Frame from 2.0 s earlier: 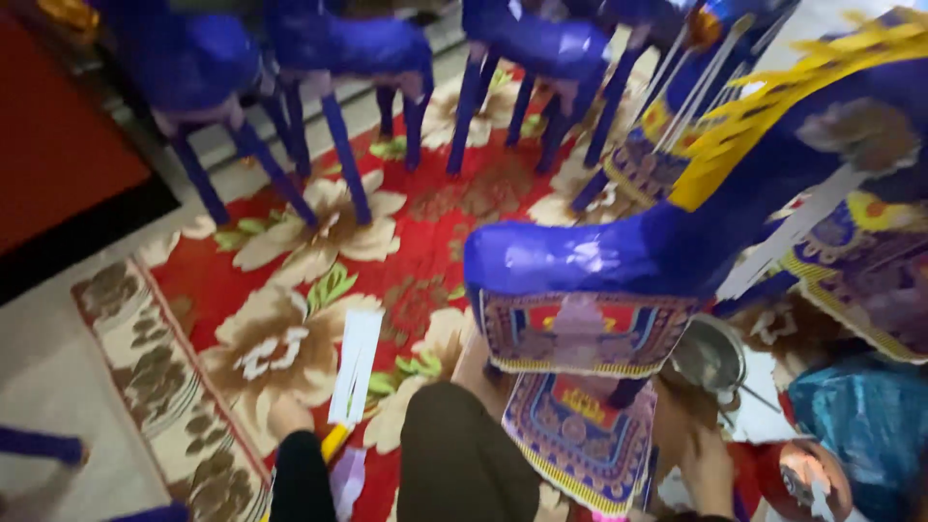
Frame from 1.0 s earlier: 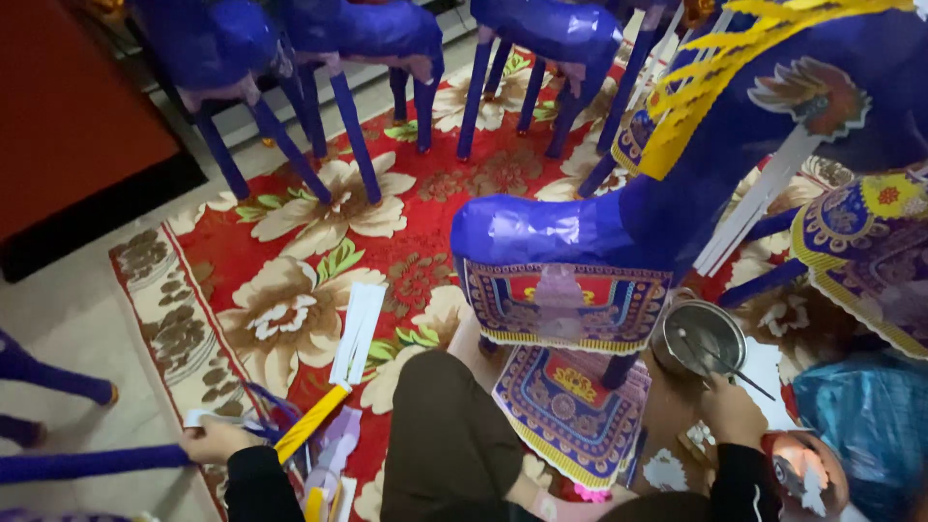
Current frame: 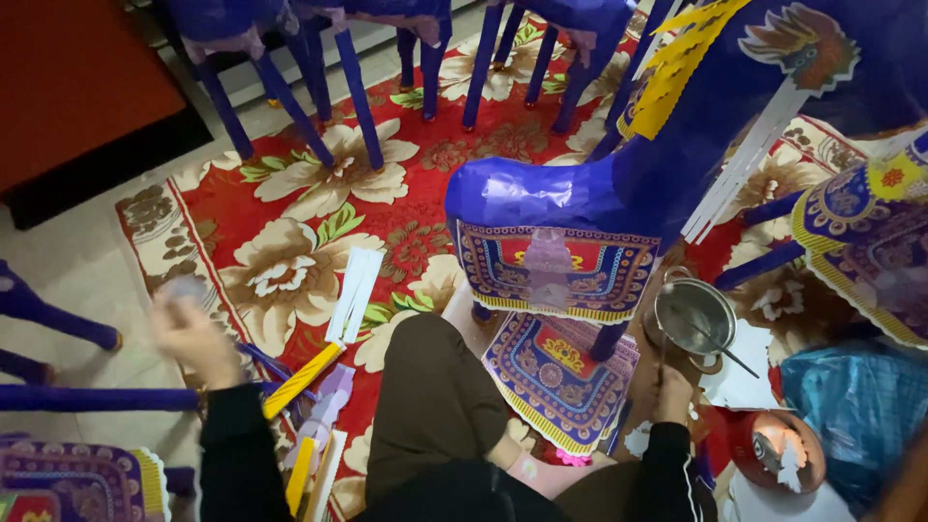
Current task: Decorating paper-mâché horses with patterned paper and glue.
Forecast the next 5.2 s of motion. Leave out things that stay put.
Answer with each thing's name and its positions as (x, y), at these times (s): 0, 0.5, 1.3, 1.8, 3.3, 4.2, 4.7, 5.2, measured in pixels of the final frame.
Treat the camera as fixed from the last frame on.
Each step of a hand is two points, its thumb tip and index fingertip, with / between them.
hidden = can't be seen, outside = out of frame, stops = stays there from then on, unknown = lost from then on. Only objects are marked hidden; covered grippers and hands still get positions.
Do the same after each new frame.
blue paper-mâché horse with yellow mane: (568, 218) (568, 218) (568, 218) (568, 218) (568, 218) (585, 246) (594, 239) (616, 248)
white and blue paper tail tassel: (186, 296) (521, 313) (555, 296) (552, 299) (413, 347) (409, 317) (424, 285) (447, 300)
thin dark glue applicator stick: (661, 362) (691, 406) (579, 349) (574, 349) (693, 371) hidden hidden hidden
left hand: (181, 299)/(175, 290) (514, 307)/(522, 303) (544, 306)/(554, 284) (539, 310)/(551, 288) (390, 327)/(392, 310) (400, 298)/(400, 280) (486, 265)/(487, 244) (526, 294)/(522, 260)
right hand: (664, 364)/(654, 365) (690, 413)/(681, 402) (615, 408)/(607, 383) (608, 410)/(602, 384) (506, 352)/(525, 327) (485, 346)/(497, 326) (513, 376)/(537, 389) (522, 382)/(524, 365)

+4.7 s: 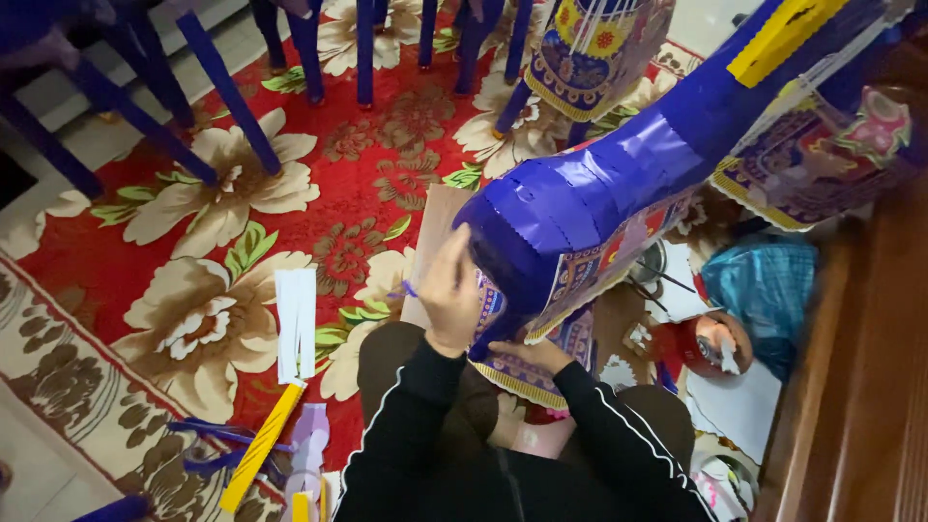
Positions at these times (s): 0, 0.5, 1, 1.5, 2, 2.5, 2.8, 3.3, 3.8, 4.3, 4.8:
blue paper-mâché horse with yellow mane: (594, 206) (606, 206) (601, 209) (595, 196) (593, 214) (577, 219) (563, 220) (558, 219) (530, 203) (516, 203) (514, 185)
white and blue paper tail tassel: (412, 290) (457, 296) (457, 305) (425, 276) (398, 251) (375, 229) stops
left hand: (461, 249)/(459, 227) (515, 271)/(505, 238) (504, 270)/(493, 235) (473, 271)/(477, 247) (540, 295)/(539, 260) (482, 358)/(478, 323) (478, 351)/(462, 327) (471, 348)/(455, 320) (457, 299)/(452, 289) (451, 297)/(443, 288) (447, 323)/(442, 306)
right hand: (491, 348)/(516, 353) (497, 350)/(494, 332) (497, 353)/(495, 336) (514, 349)/(509, 333) (519, 362)/(516, 345) (479, 355)/(482, 338) (545, 352)/(555, 359) (571, 304)/(582, 279) (574, 299)/(589, 283) (566, 306)/(582, 287) (544, 359)/(544, 355)

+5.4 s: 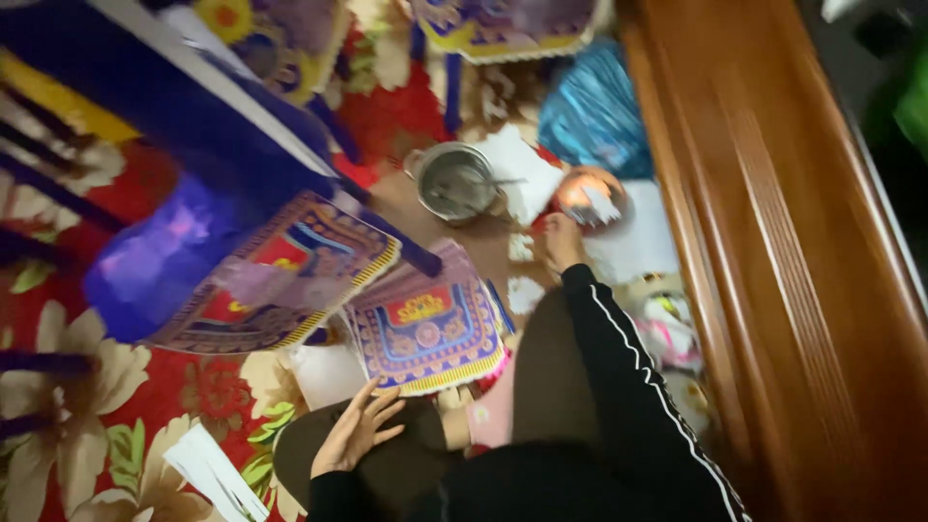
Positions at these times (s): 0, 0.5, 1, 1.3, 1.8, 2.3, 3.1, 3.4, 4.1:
pink floral paper cutout with white back: (522, 174) (529, 169) (546, 218) (413, 401) (387, 448) (413, 397) (394, 444) (402, 415) (408, 373)
left hand: (357, 408)/(379, 377) (367, 385)/(394, 363) (368, 389)/(392, 367) (384, 392)/(397, 366) (404, 401)/(400, 370) (386, 391)/(392, 371) (411, 397)/(412, 382) (425, 406)/(420, 385) (427, 385)/(428, 376)
right hand: (548, 221)/(543, 219) (550, 184)/(551, 181) (551, 193)/(555, 189) (463, 356)/(468, 348) (431, 384)/(425, 366) (484, 335)/(483, 327) (444, 352)/(441, 345) (440, 343)/(436, 337) (493, 245)/(485, 236)

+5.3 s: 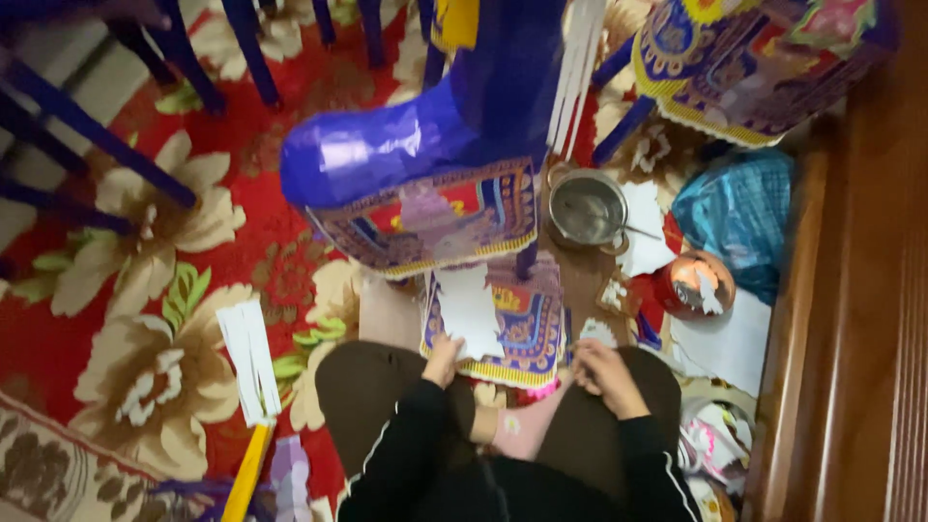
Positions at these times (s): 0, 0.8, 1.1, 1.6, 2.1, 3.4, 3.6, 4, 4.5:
thin dark glue applicator stick: (571, 348) (476, 348) (485, 376) (539, 309) (593, 241) (505, 369) (493, 334) (485, 313) (493, 303)
pink floral paper cutout with white back: (468, 309) (462, 324) (465, 313) (467, 317) (464, 321) (470, 326) stops
left hand: (465, 335)/(463, 324) (480, 365)/(463, 342) (462, 339)/(463, 326) (456, 332)/(463, 328) (462, 343)/(464, 338) (467, 359)/(470, 350) stops
right hand: (585, 344)/(579, 339) (516, 376)/(503, 360) (516, 393)/(510, 383) (584, 362)/(587, 349) (616, 265)/(622, 255) (534, 394)/(523, 377) (524, 375)/(511, 352) (514, 353)/(502, 326) (520, 337)/(503, 315)

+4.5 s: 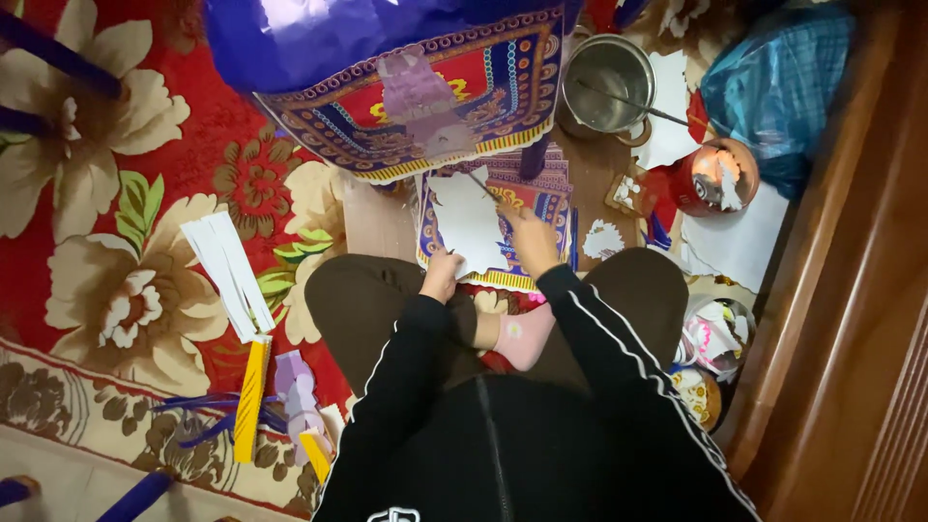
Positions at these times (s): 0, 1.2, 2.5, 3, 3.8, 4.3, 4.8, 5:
thin dark glue applicator stick: (490, 193) (495, 278) (573, 222) (633, 121) (633, 121) (633, 121) (633, 121) hidden
pink floral paper cutout with white back: (467, 222) (472, 214) (467, 206) (473, 220) (480, 247) (461, 231) (466, 231) (408, 146)
left hand: (463, 255)/(463, 246) (457, 240)/(462, 240) (467, 239)/(471, 229) (448, 236)/(452, 206) (437, 242)/(438, 229) (415, 238)/(424, 225) (398, 224)/(399, 218) (334, 134)/(306, 129)
right hand: (519, 229)/(500, 205) (523, 313)/(513, 299) (575, 236)/(571, 212) (547, 183)/(538, 139) (489, 238)/(487, 222) (497, 203)/(488, 197) (509, 188)/(503, 179) (467, 79)/(472, 57)

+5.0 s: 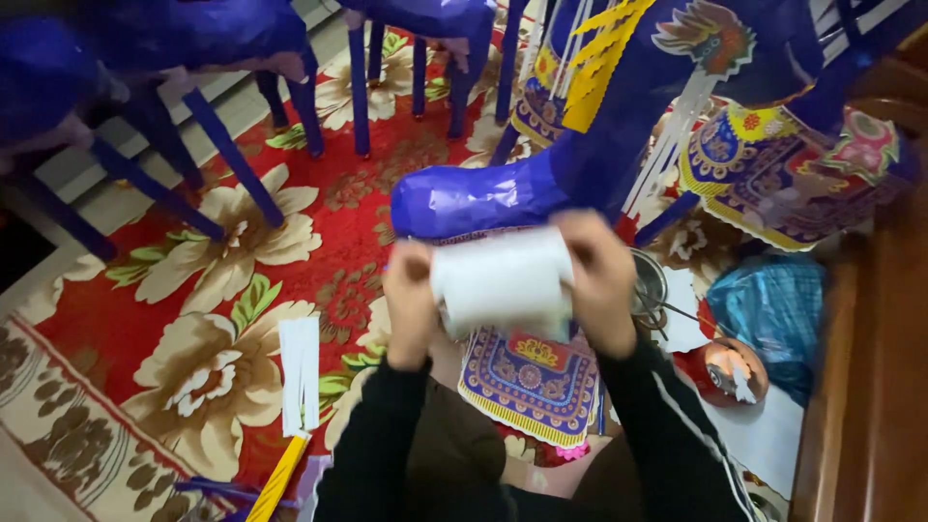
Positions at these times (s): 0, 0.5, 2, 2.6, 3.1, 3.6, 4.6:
pink floral paper cutout with white back: (500, 278) (476, 190) (488, 197) (487, 199) (478, 186) (478, 185) (476, 193)
left hand: (448, 267)/(433, 261) (447, 201)/(449, 181) (480, 244)/(455, 173) (477, 243)/(451, 171) (471, 244)/(448, 165) (463, 242)/(443, 157) (499, 127)/(496, 127)
right hand: (549, 246)/(555, 236) (505, 188)/(504, 185) (442, 157)/(446, 174) (456, 158)/(450, 150) (492, 232)/(485, 176) (533, 236)/(514, 204) unknown

